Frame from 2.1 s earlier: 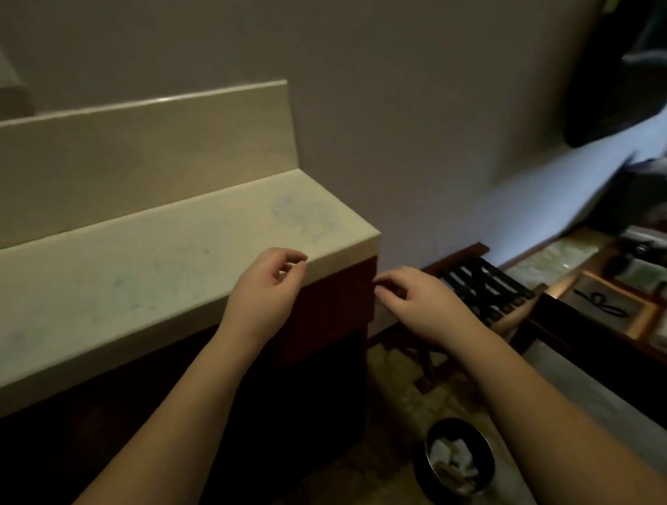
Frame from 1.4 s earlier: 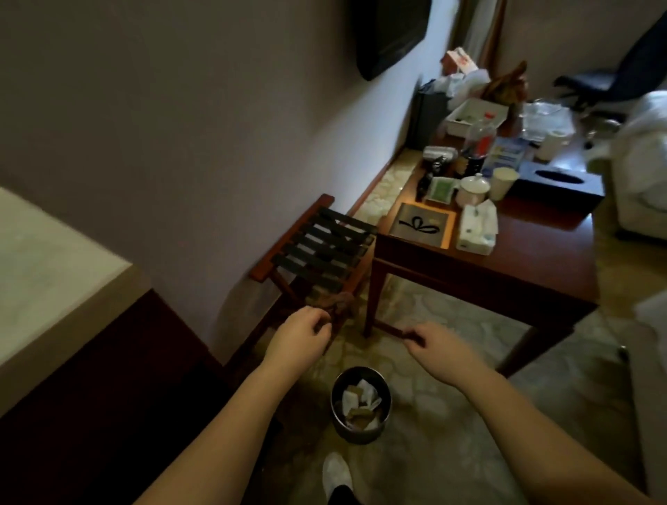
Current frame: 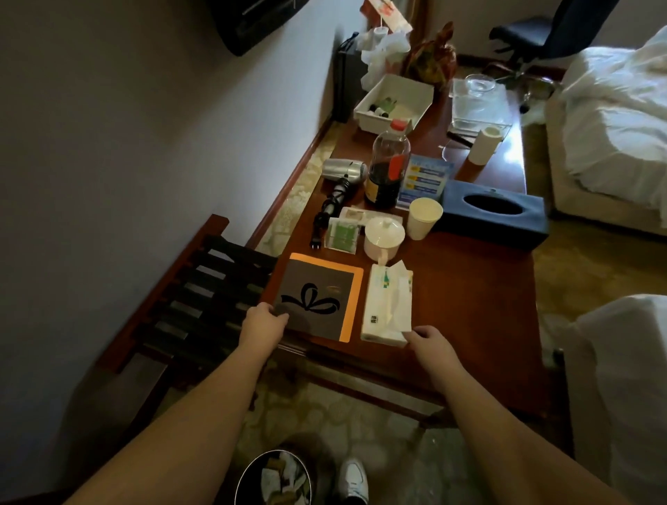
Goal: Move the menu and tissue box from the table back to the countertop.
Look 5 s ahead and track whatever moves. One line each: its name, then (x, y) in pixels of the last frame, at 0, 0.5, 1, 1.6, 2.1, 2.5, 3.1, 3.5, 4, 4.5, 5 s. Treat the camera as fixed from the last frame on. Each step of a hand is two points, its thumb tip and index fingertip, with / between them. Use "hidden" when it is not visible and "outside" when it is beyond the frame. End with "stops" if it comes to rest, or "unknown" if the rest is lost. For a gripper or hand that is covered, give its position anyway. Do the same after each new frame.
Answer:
gray and orange menu booklet: (318, 298) (318, 297) (313, 304) (128, 430) hidden hidden hidden hidden hidden hidden hidden
white soft tissue pack: (387, 304) (386, 302) (386, 302) (266, 332) outside hidden hidden hidden hidden hidden hidden
left hand: (285, 312)/(271, 305) (293, 318)/(270, 308) (286, 331)/(272, 322) outside unknown
right hand: (406, 329)/(412, 326) (407, 321)/(404, 324) (396, 319)/(409, 303) (282, 366)/(282, 334) outside unknown

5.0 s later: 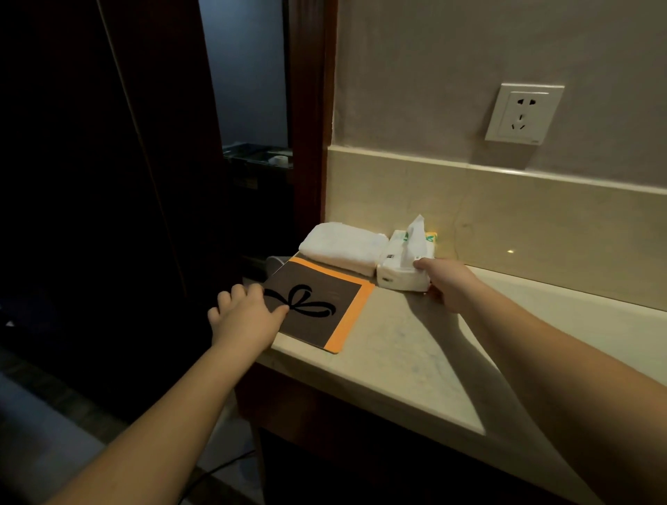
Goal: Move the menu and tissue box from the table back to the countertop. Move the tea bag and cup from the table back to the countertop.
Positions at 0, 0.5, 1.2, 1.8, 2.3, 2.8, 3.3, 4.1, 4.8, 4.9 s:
left hand: (286, 297)/(258, 281) (285, 294)/(256, 279) (294, 282)/(269, 269) outside outside outside unknown
right hand: (414, 262)/(415, 267) (414, 265)/(414, 269) (441, 280)/(448, 272) outside unknown

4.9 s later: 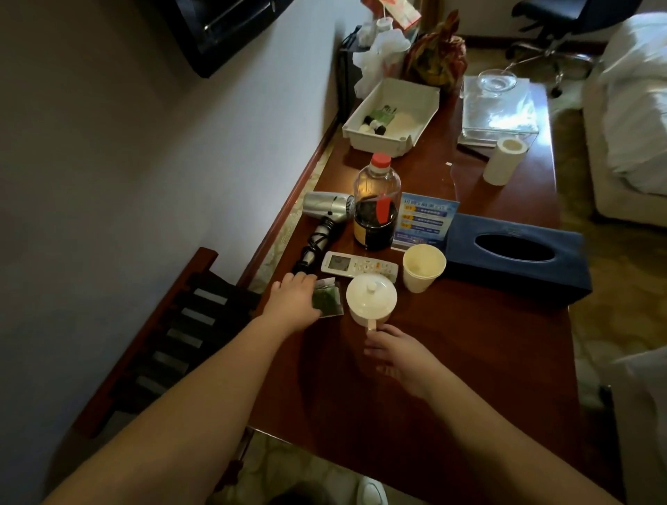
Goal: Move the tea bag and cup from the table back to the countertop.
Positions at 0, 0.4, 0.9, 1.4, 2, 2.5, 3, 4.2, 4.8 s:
clear holder of green tea bags: (327, 299) (325, 308) (237, 362) outside hidden hidden hidden hidden hidden
white lidded ceramic cup: (371, 300) (376, 310) (319, 333) outside hidden hidden hidden hidden hidden
left hand: (320, 307)/(316, 271) (325, 324)/(306, 298) (243, 379)/(215, 354) outside unknown
right hand: (367, 333)/(369, 327) (376, 328)/(373, 332) (332, 353)/(326, 372) outside unknown

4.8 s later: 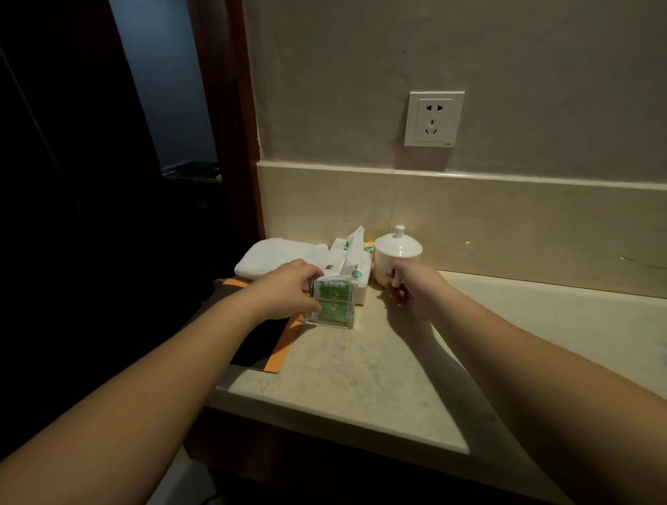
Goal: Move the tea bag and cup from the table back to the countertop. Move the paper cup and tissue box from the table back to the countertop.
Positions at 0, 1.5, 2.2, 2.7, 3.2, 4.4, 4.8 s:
left hand: (323, 304)/(327, 274) (405, 301)/(401, 293) outside outside unknown
right hand: (391, 271)/(388, 275) (463, 314)/(457, 310) outside unknown

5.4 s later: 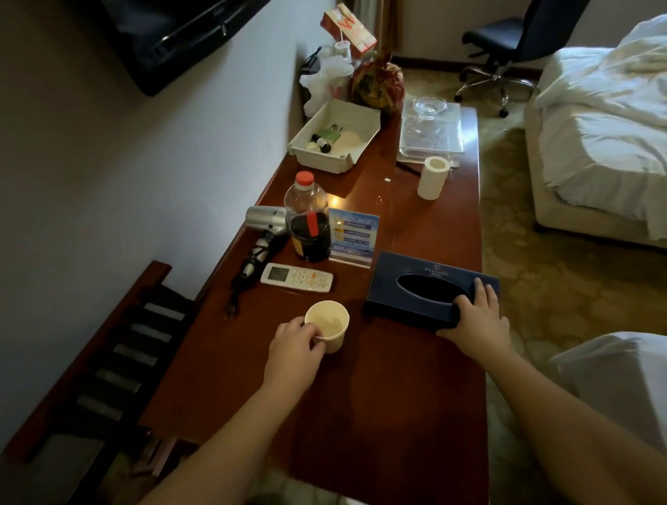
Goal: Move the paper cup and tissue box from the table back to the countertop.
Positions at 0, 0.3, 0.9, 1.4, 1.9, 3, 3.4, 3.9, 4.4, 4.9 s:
paper cup: (327, 325) (267, 395) outside hidden hidden hidden hidden hidden hidden hidden
dark blue tissue box: (431, 294) (412, 349) (192, 483) outside hidden hidden hidden hidden hidden hidden
left hand: (320, 333)/(321, 328) (259, 410)/(259, 397) outside unknown
right hand: (437, 330)/(454, 307) (418, 396)/(436, 365) outside unknown

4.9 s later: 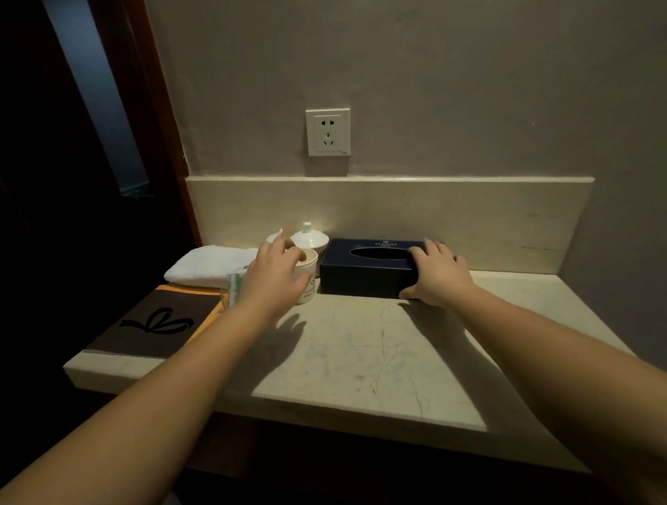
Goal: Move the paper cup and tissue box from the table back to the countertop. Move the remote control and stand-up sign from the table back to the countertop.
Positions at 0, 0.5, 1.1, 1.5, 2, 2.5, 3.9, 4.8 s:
dark blue tissue box: (379, 266) (371, 252) (371, 252) hidden hidden hidden hidden hidden
left hand: (308, 266)/(303, 252) (457, 317)/(451, 306) outside outside unknown
right hand: (397, 290)/(408, 247) (533, 348)/(526, 329) outside unknown

